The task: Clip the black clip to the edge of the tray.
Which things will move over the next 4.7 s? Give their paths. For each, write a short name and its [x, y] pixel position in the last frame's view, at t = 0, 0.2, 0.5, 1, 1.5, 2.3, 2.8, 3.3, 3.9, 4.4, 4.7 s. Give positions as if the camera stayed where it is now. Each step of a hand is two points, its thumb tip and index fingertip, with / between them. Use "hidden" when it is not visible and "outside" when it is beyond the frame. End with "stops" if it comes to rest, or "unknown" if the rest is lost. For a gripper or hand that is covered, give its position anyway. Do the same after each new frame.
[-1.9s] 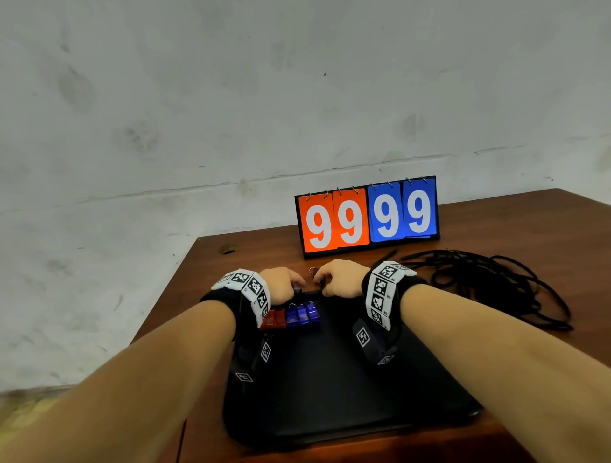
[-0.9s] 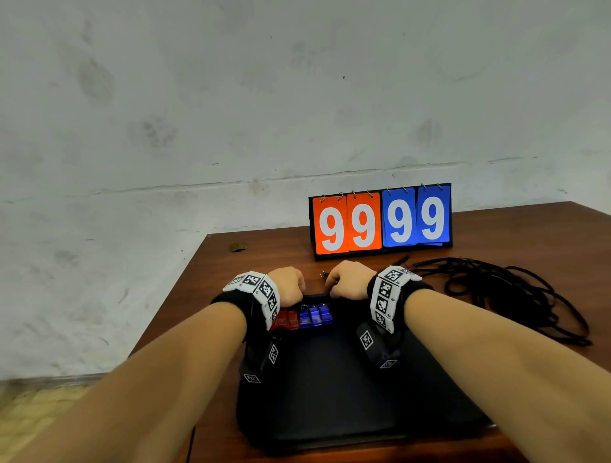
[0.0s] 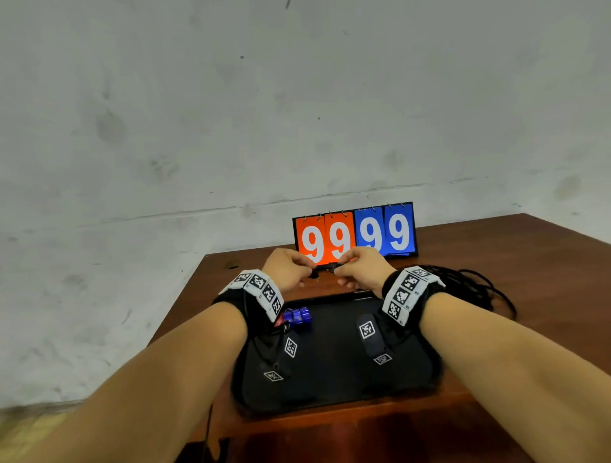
black binder clip: [314, 273] [332, 276] [341, 281] [341, 281] [340, 287] [316, 294] [320, 303] [321, 308] [315, 310] stops
black binder clip: [332, 267] [347, 273] [359, 285] [355, 291] [349, 293] [338, 296] [331, 301] [330, 306] [326, 308] stops
left hand: [308, 271]/[316, 268] [325, 271]/[331, 266] [330, 279]/[337, 272] [334, 288]/[344, 275] [336, 283]/[337, 280] [313, 296]/[318, 285] [319, 317]/[318, 285] [318, 322]/[321, 303] [318, 322]/[316, 304] stops
right hand: [336, 271]/[340, 263] [352, 275]/[351, 267] [365, 281]/[360, 276] [360, 284]/[354, 282] [353, 287]/[350, 283] [342, 301]/[334, 282] [334, 316]/[322, 281] [335, 320]/[319, 289] [329, 318]/[325, 301] stops

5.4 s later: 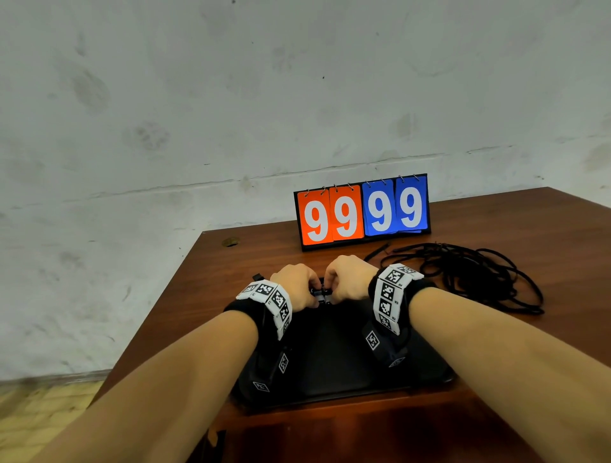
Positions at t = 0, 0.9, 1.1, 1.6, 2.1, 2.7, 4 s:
black binder clip: [258, 278] [258, 278] [258, 278] [258, 278] [252, 281] [248, 259] [343, 268]
left hand: [317, 304]/[319, 288] [316, 304]/[320, 289] [317, 306]/[319, 289] [247, 272]/[258, 274] [235, 283]/[248, 278] [244, 274]/[244, 259] [342, 275]/[337, 261]
right hand: [330, 302]/[325, 287] [330, 299]/[325, 290] [331, 300]/[326, 289] [311, 279]/[305, 268] [259, 283]/[256, 279] [253, 269]/[246, 265] [354, 268]/[344, 256]

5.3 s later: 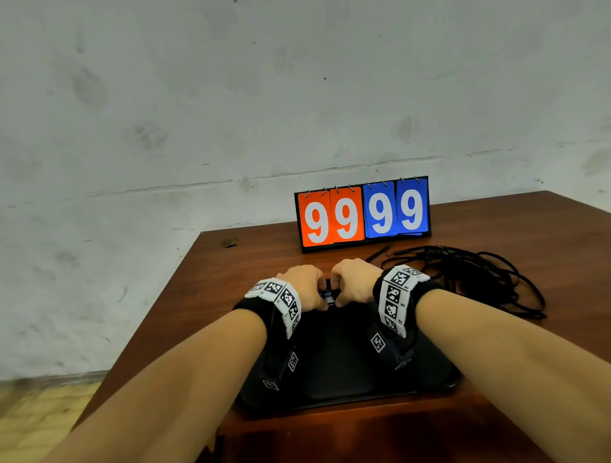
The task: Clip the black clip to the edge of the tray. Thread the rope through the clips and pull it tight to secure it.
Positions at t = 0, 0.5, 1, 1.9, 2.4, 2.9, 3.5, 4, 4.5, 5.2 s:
black rope: [472, 276] [472, 276] [472, 276] [481, 283] [506, 280] [508, 261] [500, 243] [502, 248] [499, 240] [491, 244]
left hand: [327, 308]/[323, 292] [339, 294]/[333, 278] [438, 298]/[434, 284] [475, 319]/[480, 303] [516, 284]/[511, 274] [497, 246]/[495, 254] [495, 199]/[503, 205] [539, 205]/[538, 210] [480, 250]/[479, 227] [456, 236]/[457, 247]
right hand: [336, 306]/[334, 287] [352, 295]/[350, 276] [491, 306]/[474, 287] [524, 314]/[504, 310] [552, 276]/[539, 268] [570, 259]/[554, 251] [540, 261]/[531, 261] [514, 244]/[513, 242] [530, 213]/[520, 212] [556, 228]/[541, 221]

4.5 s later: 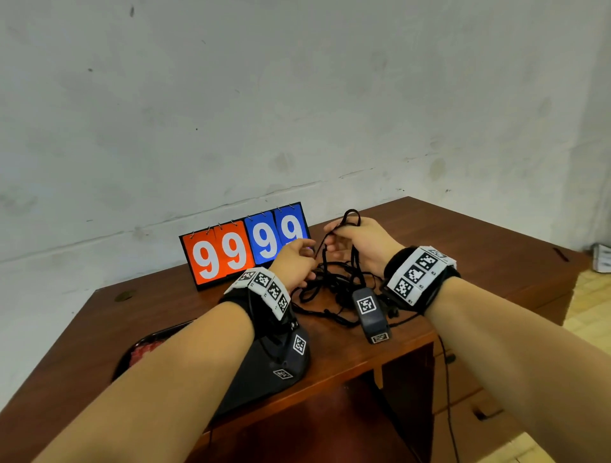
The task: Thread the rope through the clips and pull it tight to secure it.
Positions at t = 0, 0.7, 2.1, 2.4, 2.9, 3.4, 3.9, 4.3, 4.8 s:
black rope: [337, 250] [336, 253] [336, 261] [327, 259] [324, 263] [278, 236] [236, 247] [200, 267] [234, 305]
left hand: [315, 263]/[316, 243] [301, 254]/[304, 262] [299, 272]/[315, 258] [319, 230]/[324, 240] [299, 224]/[301, 227] [206, 233]/[212, 233] [145, 255]/[150, 255] [91, 273]/[98, 274] [159, 257]/[165, 258]
right hand: [333, 229]/[325, 230] [362, 235]/[351, 232] [341, 232]/[337, 229] [330, 237]/[324, 233] [309, 236]/[302, 236] [325, 237]/[316, 237] [309, 233]/[303, 233] [290, 256]/[282, 254] [301, 266]/[296, 263]

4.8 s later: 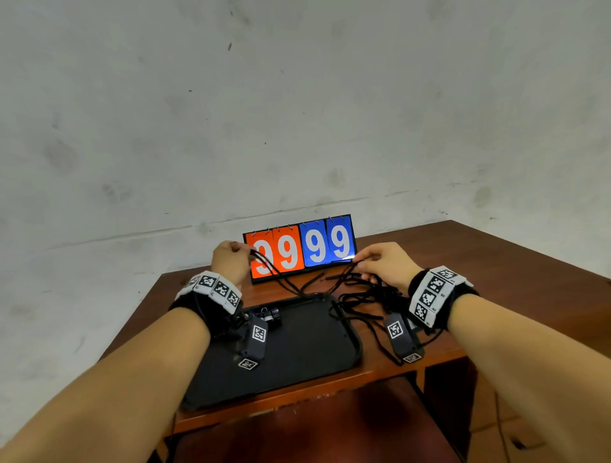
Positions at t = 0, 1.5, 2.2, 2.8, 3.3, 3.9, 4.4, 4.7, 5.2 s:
black rope: [305, 291] [344, 295] [352, 295] [348, 256] [348, 239] [307, 303] [262, 289] [232, 300] [202, 319]
left hand: [242, 246]/[247, 247] [321, 261]/[323, 266] [329, 264]/[331, 270] [367, 277]/[358, 266] [319, 279]/[321, 287] [286, 286]/[286, 291] [245, 288]/[256, 287] [204, 305]/[211, 299] [165, 328]/[165, 322]
right hand: [362, 267]/[358, 263] [371, 271]/[357, 262] [399, 274]/[385, 262] [350, 223]/[341, 231] [383, 207]/[374, 210] [347, 270]/[354, 249] [273, 283]/[269, 284] [247, 290]/[244, 294] [222, 305]/[219, 307]

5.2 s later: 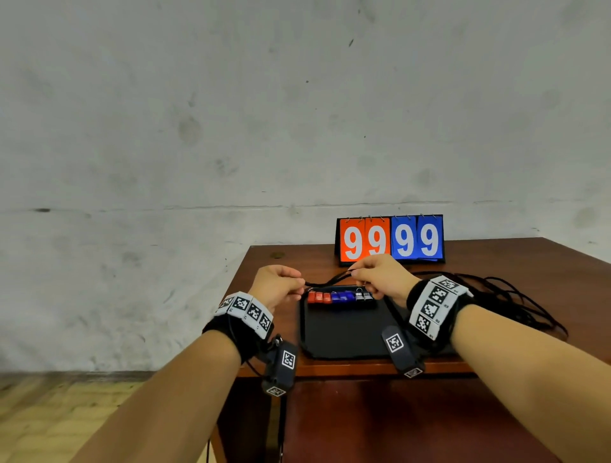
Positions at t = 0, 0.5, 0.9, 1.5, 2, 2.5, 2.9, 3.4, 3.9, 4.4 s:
black rope: [329, 283] [322, 281] [335, 288] [351, 270] [371, 287] [379, 313] [379, 322] [387, 326] stops
bundle of black ropes: [501, 303] [501, 303] [501, 303] [501, 303] [501, 303] [501, 303] [501, 303] [501, 303] [510, 282] [546, 282]
left hand: [300, 284]/[299, 279] [318, 296]/[318, 278] [335, 310]/[343, 299] [329, 282]/[332, 283] [293, 300]/[296, 299] [297, 312]/[298, 314] [298, 319]/[300, 321] [305, 306]/[302, 304] [358, 297]/[362, 295] [446, 280]/[446, 274]
right hand: [354, 272]/[349, 273] [329, 266]/[323, 268] [347, 265]/[340, 267] [379, 262]/[374, 264] [431, 280]/[427, 283] [453, 314]/[457, 318] [454, 321]/[460, 321] [452, 304]/[448, 305] [444, 301]/[440, 306] [488, 257]/[476, 252]

